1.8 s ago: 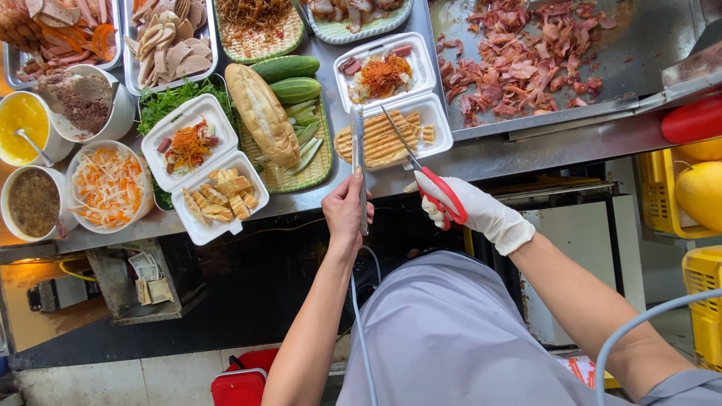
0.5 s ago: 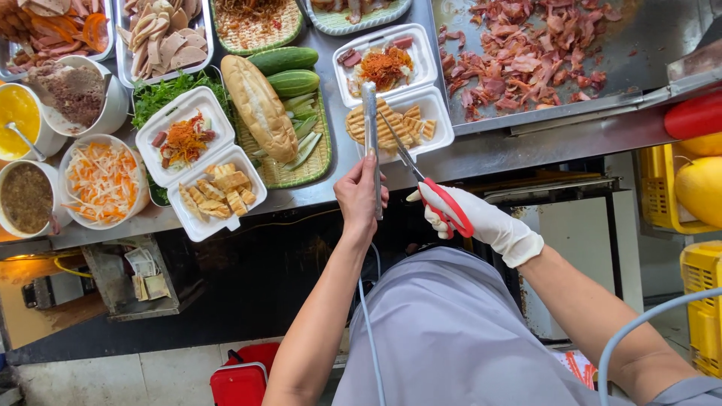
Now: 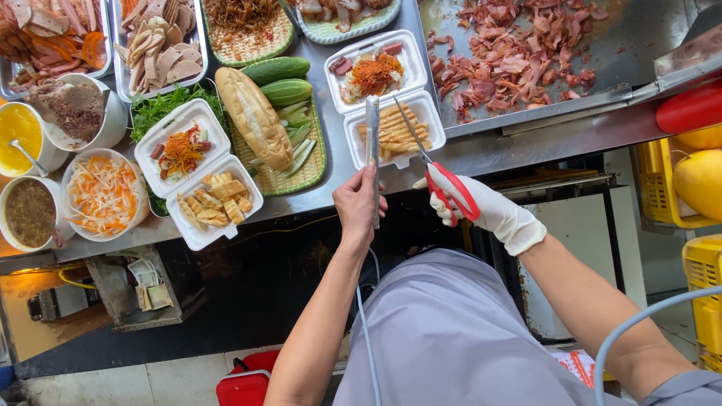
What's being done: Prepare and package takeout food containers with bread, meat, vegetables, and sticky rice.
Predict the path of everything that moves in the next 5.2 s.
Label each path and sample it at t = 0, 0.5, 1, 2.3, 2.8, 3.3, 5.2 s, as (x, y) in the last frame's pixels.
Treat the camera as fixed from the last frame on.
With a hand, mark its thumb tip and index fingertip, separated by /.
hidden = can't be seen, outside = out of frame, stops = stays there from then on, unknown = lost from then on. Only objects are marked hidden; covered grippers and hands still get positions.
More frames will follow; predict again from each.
metal tongs: (372, 158) (354, 155) (352, 160) (370, 155) (382, 183) (373, 181) hidden
red-handled scissors: (432, 167) (460, 178) (450, 171) (427, 186) (428, 169) (417, 181) hidden
white foam takeout box with food: (385, 99) (385, 99) (385, 99) (385, 99) (385, 99) (385, 99) (405, 86)
toasted flat bread: (393, 130) (387, 138) (387, 134) (383, 105) (399, 136) (389, 136) (422, 126)
left hand: (371, 164)/(381, 169) (344, 163)/(353, 170) (342, 167)/(353, 176) (365, 161)/(380, 173) (376, 189)/(389, 191) (368, 188)/(382, 186) (429, 107)/(442, 101)
right hand: (439, 170)/(419, 192) (464, 185)/(448, 199) (453, 186)/(436, 192) (429, 198)/(409, 203) (435, 175)/(417, 193) (423, 189)/(402, 202) (457, 49)/(473, 33)

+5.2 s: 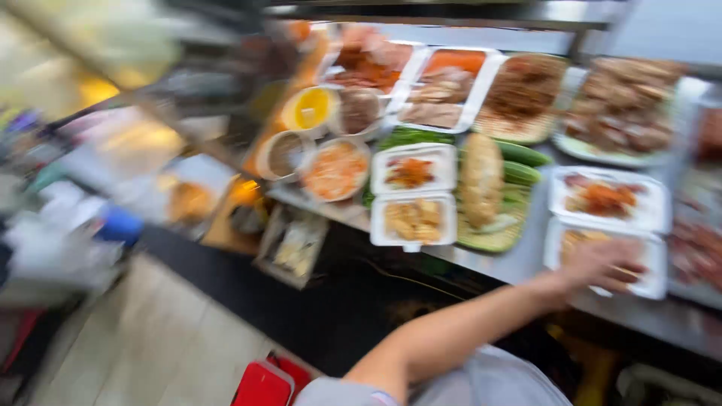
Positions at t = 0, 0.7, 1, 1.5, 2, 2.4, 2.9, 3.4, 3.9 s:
white foam takeout box with food: (607, 228) (624, 241) stops
red squeeze bottle: hidden outside outside (704, 273) outside outside outside (552, 215) (462, 213)
left hand: (622, 255)/(633, 259) (523, 262)/(528, 269) (550, 279)/(541, 269) (569, 288)/(563, 270) (577, 294)/(571, 276) (578, 294)/(570, 277) (541, 275)/(535, 265) (403, 259)/(404, 258) (414, 257)/(417, 247)
right hand: (683, 227)/(703, 223) outside outside (664, 291)/outside (716, 300)/outside outside outside (568, 224)/(584, 204) (472, 223)/(496, 197)

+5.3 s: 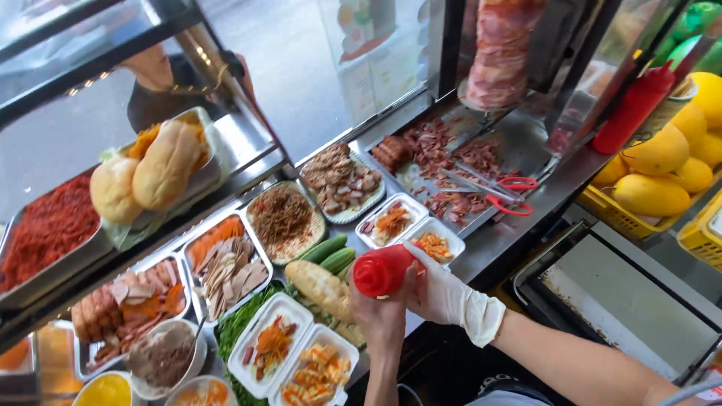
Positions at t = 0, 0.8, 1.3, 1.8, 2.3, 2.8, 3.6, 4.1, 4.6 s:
red squeeze bottle: (384, 271) (576, 181) (574, 173) (604, 170) stops
red squeeze bottle: (634, 108) (694, 106) (666, 106) (698, 156) (461, 190) (440, 211) (462, 213) (482, 191) (490, 190)
left hand: (413, 270)/(377, 255) (643, 167)/(587, 144) (616, 191)/(579, 168) (456, 301)/(454, 294) (450, 303)/(453, 300) (442, 297)/(437, 297) (444, 291)/(441, 287) (444, 290)/(441, 287) (430, 302)/(428, 299)
right hand: (406, 272)/(393, 267) (668, 147)/(642, 148) (646, 124)/(632, 119) outside/(692, 138) (474, 212)/(486, 166) (460, 230)/(453, 196) (471, 220)/(473, 194) (490, 203)/(494, 176) (498, 185)/(504, 173)

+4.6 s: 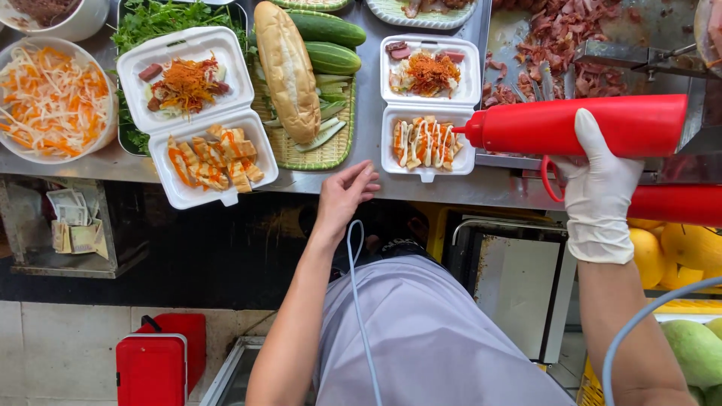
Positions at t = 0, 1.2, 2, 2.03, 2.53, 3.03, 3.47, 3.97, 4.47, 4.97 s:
white foam takeout box with food: (429, 106) (429, 106) (429, 106) (429, 106) (429, 106) (429, 106) (429, 106) (429, 106) (490, 170) (492, 154)
red squeeze bottle: (575, 126) (208, 142) (318, 126) (325, 130) (351, 150) outside outside hidden hidden hidden
toasted flat bread: (426, 142) (426, 142) (426, 142) (426, 142) (426, 142) (426, 142) (426, 142) (426, 142) (469, 194) (448, 175)
left hand: (367, 172)/(370, 163) (202, 205)/(207, 190) (202, 214)/(207, 199) (199, 214)/(205, 200) (368, 199)/(351, 140) outside (593, 258)/(582, 248) (494, 204)/(492, 196) (450, 228)/(447, 215) (419, 201)/(421, 192)
right hand: (583, 122)/(606, 110) (204, 160)/(216, 116) (307, 124)/(344, 95) (316, 124)/(352, 101) (420, 142)/(393, 156) (640, 268)/(672, 253) outside unknown

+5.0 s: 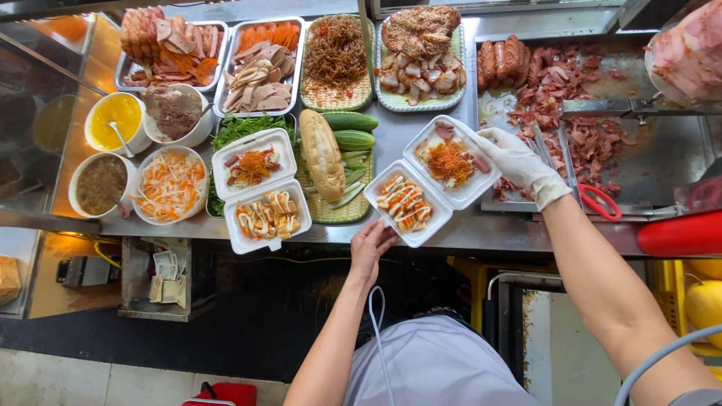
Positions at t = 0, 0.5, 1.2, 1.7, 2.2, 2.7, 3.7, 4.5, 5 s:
white foam takeout box with food: (431, 180) (450, 177) (452, 171) (455, 165) (447, 148) (448, 150) (429, 132) stops
white foam takeout box with food: (261, 189) (261, 189) (261, 189) (261, 189) (261, 189) (261, 189) (281, 182) (270, 177) (352, 155)
toasted flat bread: (404, 203) (413, 187) (415, 178) (419, 176) hidden hidden hidden hidden hidden
left hand: (383, 226)/(389, 221) (380, 190)/(395, 176) (376, 175)/(416, 165) (390, 169)/(418, 155) (425, 161)/(430, 141) (417, 156)/(444, 142) (290, 245)/(283, 229) (213, 241)/(229, 221) (260, 194)/(301, 164)
right hand: (473, 144)/(470, 146) (524, 167)/(511, 159) (537, 162)/(520, 154) (518, 165)/(516, 150) (438, 179)/(445, 150) (439, 177)/(464, 147) (350, 133)/(353, 119) (274, 119)/(283, 122) (410, 118)/(381, 112)

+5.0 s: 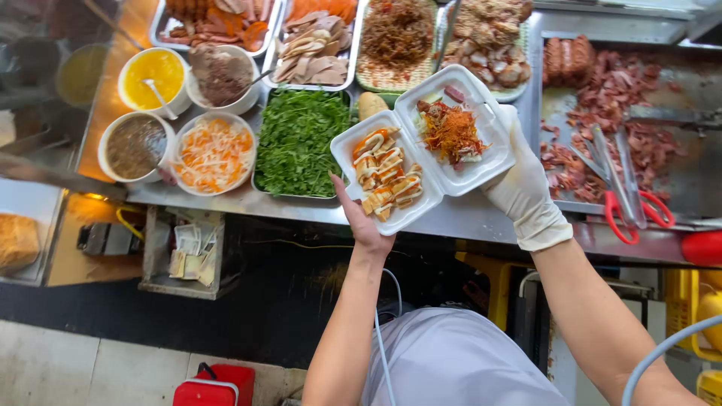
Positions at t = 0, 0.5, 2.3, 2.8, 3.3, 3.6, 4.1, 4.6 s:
white foam takeout box with food: (420, 149) (486, 151) (530, 99) hidden hidden hidden hidden hidden
left hand: (330, 183)/(370, 154) (460, 154)/(464, 133) (213, 325)/(238, 300) outside outside outside outside outside
right hand: (518, 119)/(475, 108) (490, 194)/(505, 154) (530, 152)/(534, 140) outside outside outside outside outside

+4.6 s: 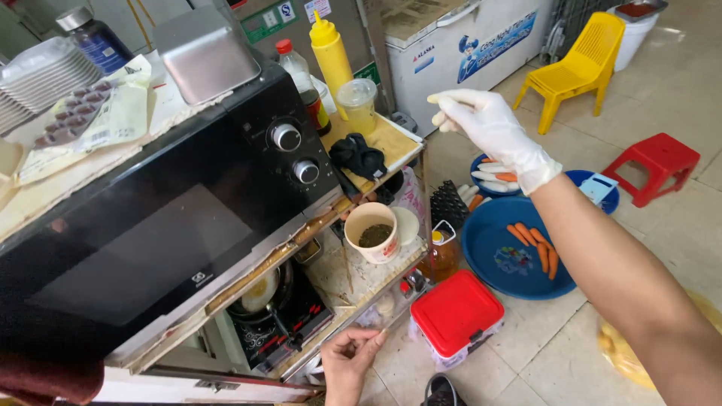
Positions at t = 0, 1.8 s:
right hand: (447, 97)/(434, 96) outside

